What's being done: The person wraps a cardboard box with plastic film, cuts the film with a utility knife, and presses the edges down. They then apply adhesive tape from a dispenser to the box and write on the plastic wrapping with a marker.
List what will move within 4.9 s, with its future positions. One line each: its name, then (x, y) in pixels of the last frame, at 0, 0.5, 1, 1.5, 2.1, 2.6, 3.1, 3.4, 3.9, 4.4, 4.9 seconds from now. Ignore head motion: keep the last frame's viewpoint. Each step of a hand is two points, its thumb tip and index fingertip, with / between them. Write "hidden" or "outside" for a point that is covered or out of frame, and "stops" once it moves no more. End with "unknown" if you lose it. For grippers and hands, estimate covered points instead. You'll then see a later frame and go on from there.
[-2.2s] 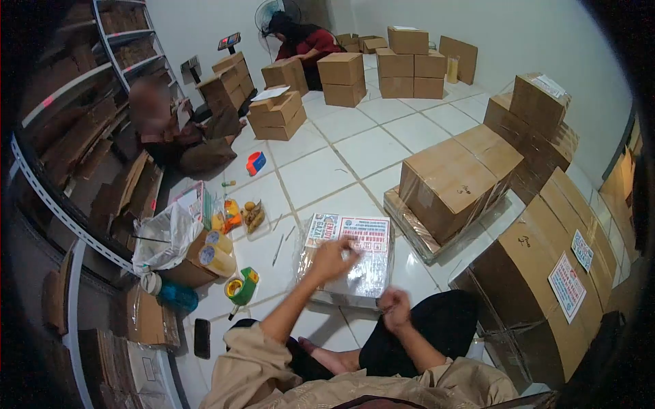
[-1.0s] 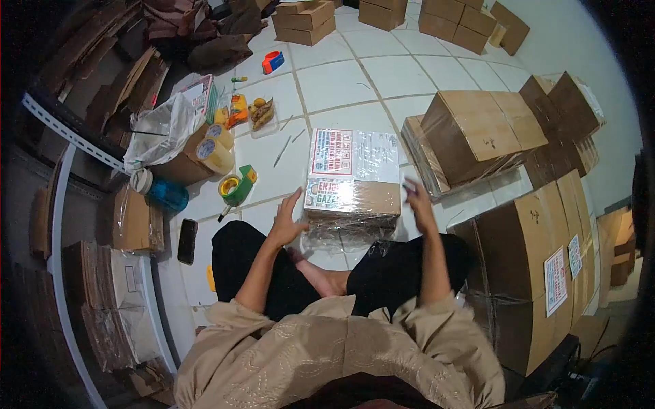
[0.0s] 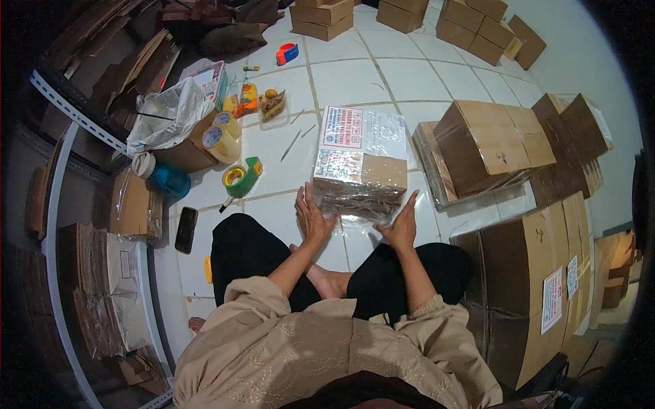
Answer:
left hand: (333, 214)/(305, 184) (321, 217)/(325, 219) (317, 215)/(323, 217) (340, 213)/(342, 209) (317, 210)/(303, 201) (300, 221)/(297, 216) (327, 203)/(334, 210) (328, 204)/(333, 208) (322, 199)/(327, 203) (317, 201)/(327, 202) (303, 209)/(310, 215)
right hand: (387, 223)/(421, 192) (386, 232)/(389, 243) (393, 216)/(388, 215) (364, 218)/(358, 215) (400, 213)/(381, 211) (399, 220)/(389, 216) (387, 221)/(382, 221) (383, 221)/(382, 223) (402, 232)/(395, 234) (383, 225)/(372, 221) (378, 240)/(372, 241)

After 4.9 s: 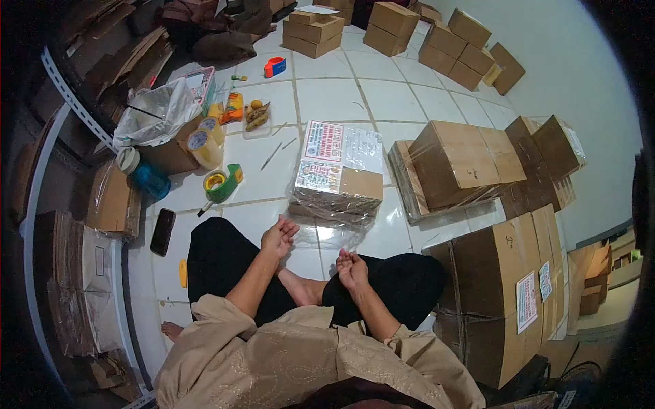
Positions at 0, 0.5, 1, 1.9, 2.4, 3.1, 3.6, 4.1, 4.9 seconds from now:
clear plastic film: (324, 229) (326, 231) (330, 230) (333, 225) (335, 225) (339, 226) (339, 227) (333, 226) (329, 236)
left hand: (282, 216)/(289, 222) (279, 223)/(288, 231) (313, 218)/(313, 225) (321, 204)/(330, 210) (321, 213)/(328, 218) (321, 220)/(327, 228) (317, 223)/(322, 234) (295, 218)/(301, 217) (293, 249)/(299, 243)
right hand: (353, 249)/(348, 250) (361, 239)/(357, 236) (347, 238)/(340, 239) (353, 240)/(360, 235) (366, 218)/(373, 214) (384, 233)/(389, 226) (387, 233)/(389, 228) (364, 231)/(354, 227) (361, 258)/(358, 252)

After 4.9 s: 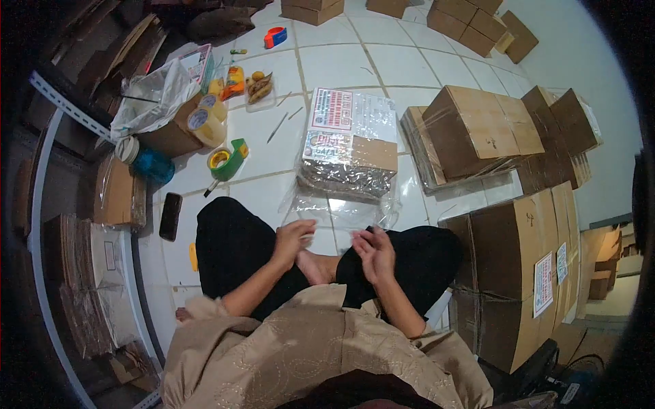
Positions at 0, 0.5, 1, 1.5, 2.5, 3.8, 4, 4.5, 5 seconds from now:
clear plastic film: (341, 210) (339, 206) (337, 204) (333, 200) (335, 205) (329, 202) (326, 203) (333, 201) (328, 198)
left hand: (304, 226)/(309, 218) (288, 216)/(297, 201) (285, 240)/(278, 238) (295, 166)/(304, 182) (303, 177)/(289, 172) (285, 194)/(284, 175) (269, 195)/(271, 189) (309, 195)/(311, 182) (283, 200)/(288, 191)
right hand: (376, 233)/(372, 226) (371, 231)/(363, 211) (378, 243)/(377, 232) (314, 166)/(306, 145) unknown

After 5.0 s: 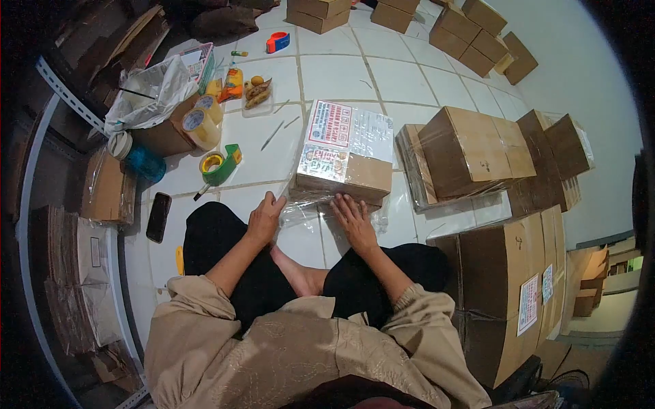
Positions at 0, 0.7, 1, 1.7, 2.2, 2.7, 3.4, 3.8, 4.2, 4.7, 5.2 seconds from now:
clear plastic film: (319, 212) (309, 212) (311, 210) (330, 212) (329, 207) (329, 209) (337, 206) stops
left hand: (275, 212)/(281, 203) (273, 208)/(268, 191) (270, 207)/(270, 204) (303, 224)/(302, 219) (331, 230)/(328, 225) (309, 232)/(315, 225) (357, 215)/(360, 207) (314, 202)/(307, 205) (318, 204)/(309, 211) (321, 192)/(318, 196) (309, 226)/(290, 232)
right hand: (346, 223)/(334, 203) (318, 217)/(323, 203) (328, 209)/(327, 197) (309, 198)/(306, 190) (308, 201)/(293, 186) (315, 202)/(297, 188) (364, 208)/(365, 209) (359, 202)/(361, 207) (361, 205)/(361, 207) (361, 205)/(362, 211) (351, 227)/(358, 234)

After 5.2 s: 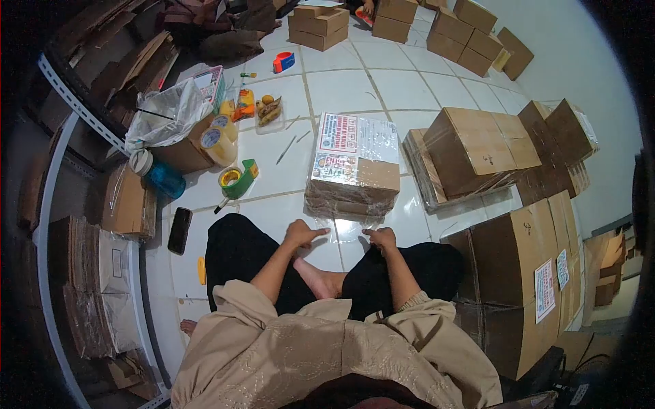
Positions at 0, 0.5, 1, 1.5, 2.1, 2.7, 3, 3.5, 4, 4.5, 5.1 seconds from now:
clear plastic film: (349, 212) (348, 213) (352, 197) stops
green and yellow tape dispenser: (238, 179) (238, 179) (238, 179) (238, 179) (239, 176) (278, 217) (311, 250) (316, 253) (303, 242) (294, 206) (291, 203)
left hand: (325, 231)/(308, 238) (323, 219)/(324, 222) (322, 193)/(324, 192) (319, 209)/(324, 205) (239, 183)/(235, 177) (269, 211)/(257, 217) (308, 248)/(290, 244) (315, 252)/(295, 250) (301, 247)/(280, 239) (297, 214)/(279, 208) (295, 210)/(278, 205)
right hand: (366, 231)/(373, 238) (377, 222)/(373, 226) (386, 202)/(380, 201) (368, 219)/(360, 219) (397, 191)/(377, 187) (364, 221)/(351, 213) (344, 245)/(333, 236) (347, 246)/(337, 242) (389, 229)/(385, 227) (412, 196)/(409, 192) (398, 191)/(411, 181)

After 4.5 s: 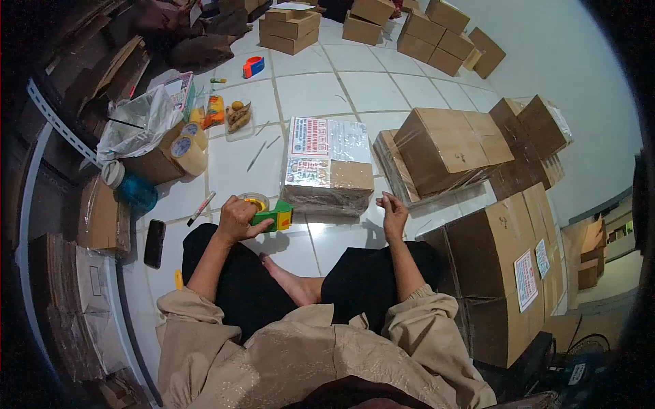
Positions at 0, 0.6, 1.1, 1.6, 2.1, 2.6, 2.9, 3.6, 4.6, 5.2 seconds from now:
green and yellow tape dispenser: (267, 214) (263, 211) (262, 206) (246, 185) (212, 188) (269, 234) (287, 242) (249, 227) (245, 200) (238, 188)
left hand: (270, 222)/(252, 217) (268, 218)/(251, 213) (263, 213)/(246, 208) (256, 188)/(239, 191) (212, 181)/(201, 194) (265, 233)/(249, 233) (284, 241)/(269, 240) (253, 232)/(240, 225) (249, 208)/(238, 199) (239, 183)/(227, 194)
right hand: (385, 197)/(382, 194) (371, 193)/(383, 182) (333, 188)/(331, 166) (282, 193)/(277, 173) (277, 170)/(274, 151) (303, 224)/(295, 216) (316, 237)/(309, 231) (372, 215)/(371, 215) (370, 202)/(373, 198) (369, 199)/(368, 195)

